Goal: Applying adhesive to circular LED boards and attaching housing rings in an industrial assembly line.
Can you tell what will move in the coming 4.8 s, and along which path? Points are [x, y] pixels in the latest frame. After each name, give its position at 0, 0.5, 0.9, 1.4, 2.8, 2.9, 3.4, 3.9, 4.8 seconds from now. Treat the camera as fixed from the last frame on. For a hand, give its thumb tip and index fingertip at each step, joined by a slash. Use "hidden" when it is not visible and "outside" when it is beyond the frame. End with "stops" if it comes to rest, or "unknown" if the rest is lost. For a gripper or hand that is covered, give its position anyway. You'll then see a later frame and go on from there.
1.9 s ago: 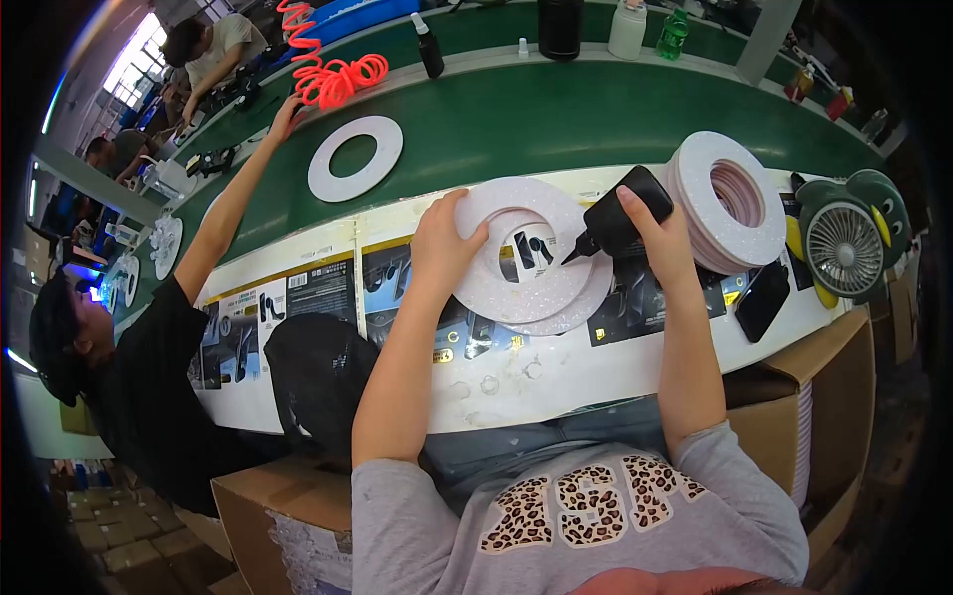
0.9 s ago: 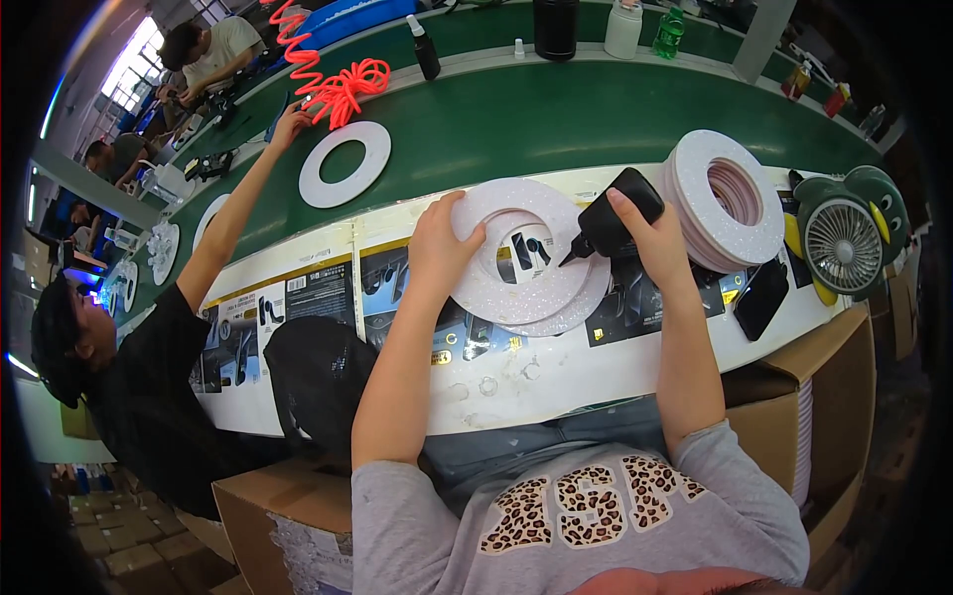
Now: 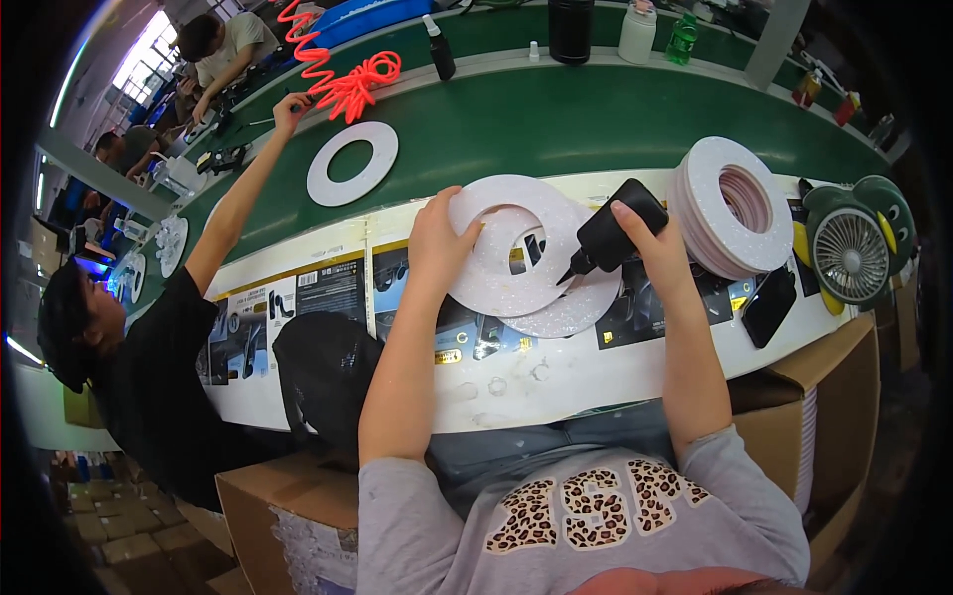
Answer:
black glue bottle: [616, 229] [613, 232] [613, 232] [626, 222] [631, 214] [632, 209] [625, 213] stops
right hand: [615, 206]/[610, 223] [609, 213]/[608, 222] [610, 210]/[605, 226] [627, 198]/[620, 217] [634, 191]/[628, 207] [637, 189]/[629, 202] [620, 201]/[617, 211] [621, 201]/[618, 211] [623, 197]/[613, 204]

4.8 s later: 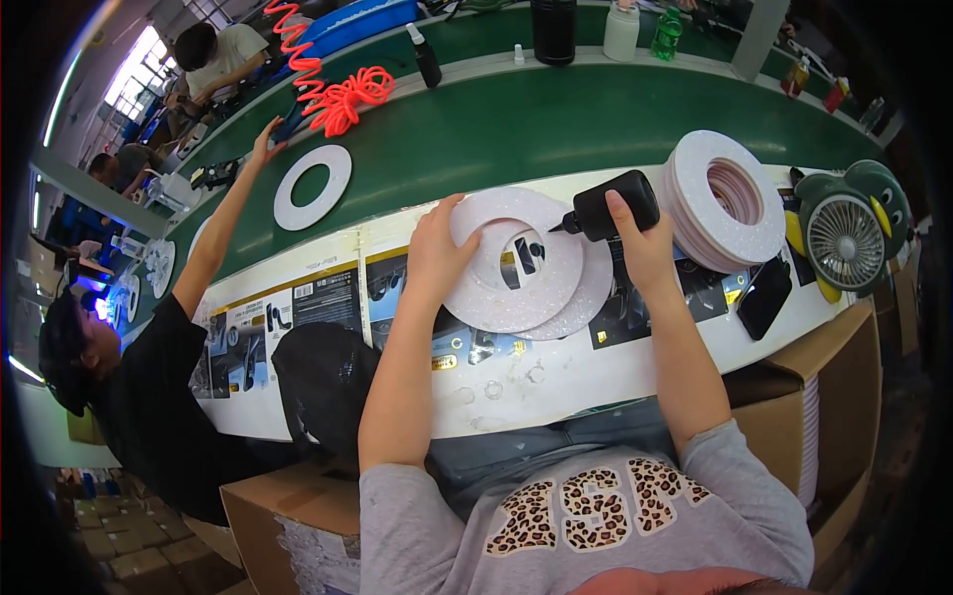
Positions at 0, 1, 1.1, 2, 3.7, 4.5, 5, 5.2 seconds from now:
black glue bottle: [612, 207] [626, 203] [633, 202] [629, 202] [631, 206] [624, 195] [633, 194] [633, 193]
right hand: [610, 197]/[602, 204] [625, 190]/[618, 194] [631, 186]/[627, 189] [625, 187]/[621, 200] [627, 192]/[623, 208] [649, 183]/[629, 207] [656, 182]/[640, 214] [657, 181]/[641, 215]

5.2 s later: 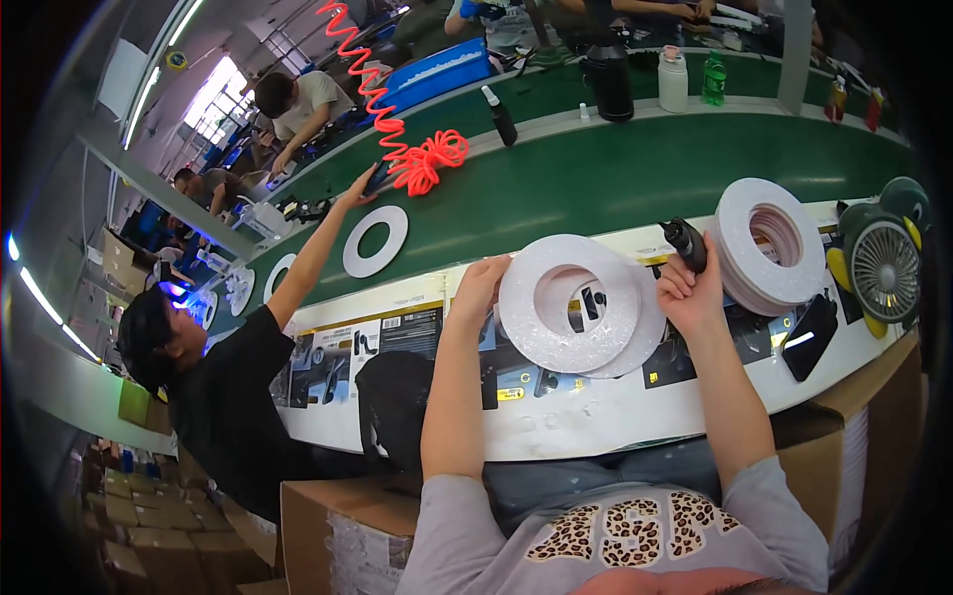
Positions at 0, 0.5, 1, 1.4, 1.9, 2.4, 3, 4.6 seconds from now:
black glue bottle: [685, 244] [686, 244] [681, 244] [682, 244] [681, 245] [656, 269] [617, 321] [611, 323]
white glittery ring: [569, 303] [524, 224] [513, 208] stops
left hand: [505, 258]/[518, 261] [462, 243]/[472, 234] [494, 251]/[491, 240] [520, 267]/[515, 242] [488, 248]/[482, 236] [539, 267]/[533, 252] [558, 272]/[552, 259] unknown
right hand: [706, 231]/[692, 264] [707, 231]/[693, 264] [704, 230]/[693, 269] [703, 230]/[689, 263] [702, 231]/[686, 260] [669, 241]/[662, 265] [606, 324]/[609, 319] [601, 327]/[605, 323]

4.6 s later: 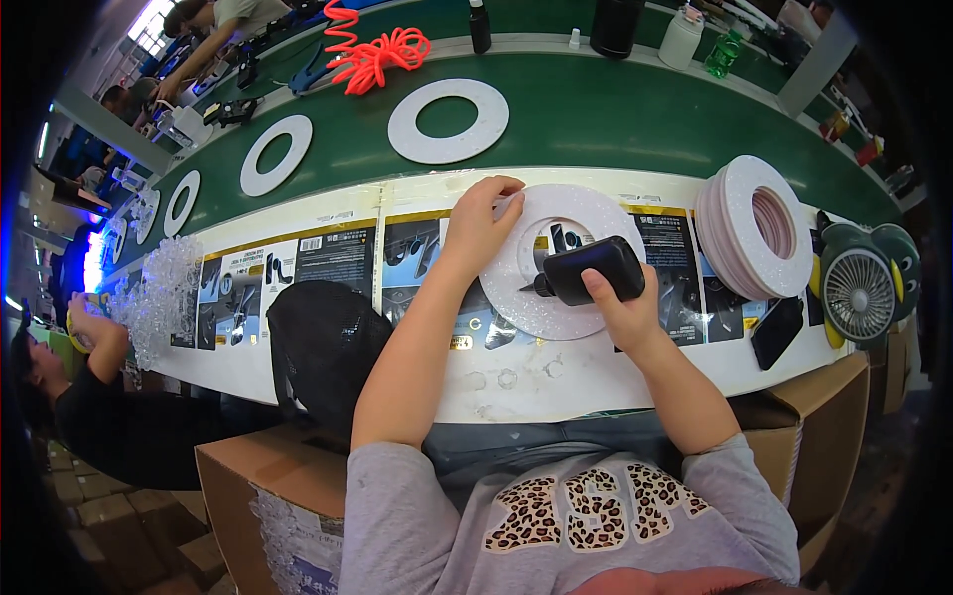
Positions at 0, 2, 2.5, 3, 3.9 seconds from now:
black glue bottle: [590, 274] [574, 294] [575, 294] [574, 293] [620, 253]
white glittery ring: hidden hidden [558, 260] [551, 255] [538, 246]
right hand: [579, 277]/[580, 272] [564, 304]/[567, 296] [563, 307]/[562, 292] [561, 306]/[562, 292] [619, 247]/[612, 245]

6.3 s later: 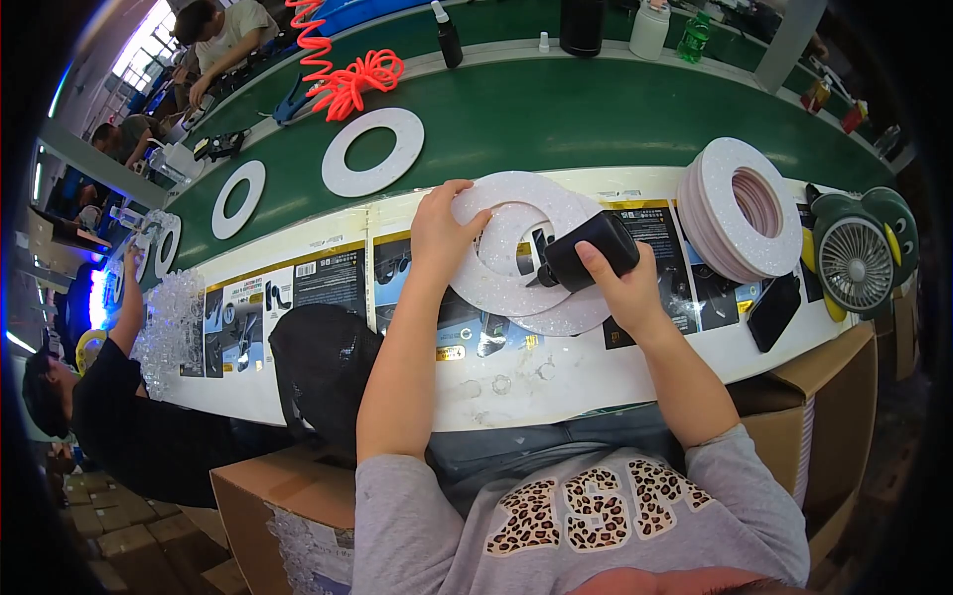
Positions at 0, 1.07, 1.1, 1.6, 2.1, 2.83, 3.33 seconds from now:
black glue bottle: [588, 253] [587, 256] [586, 259] [578, 268] stops
right hand: [578, 251]/[579, 259] [580, 254]/[577, 259] [579, 256]/[575, 260] [569, 267]/[566, 270] [566, 268]/[564, 269] unknown

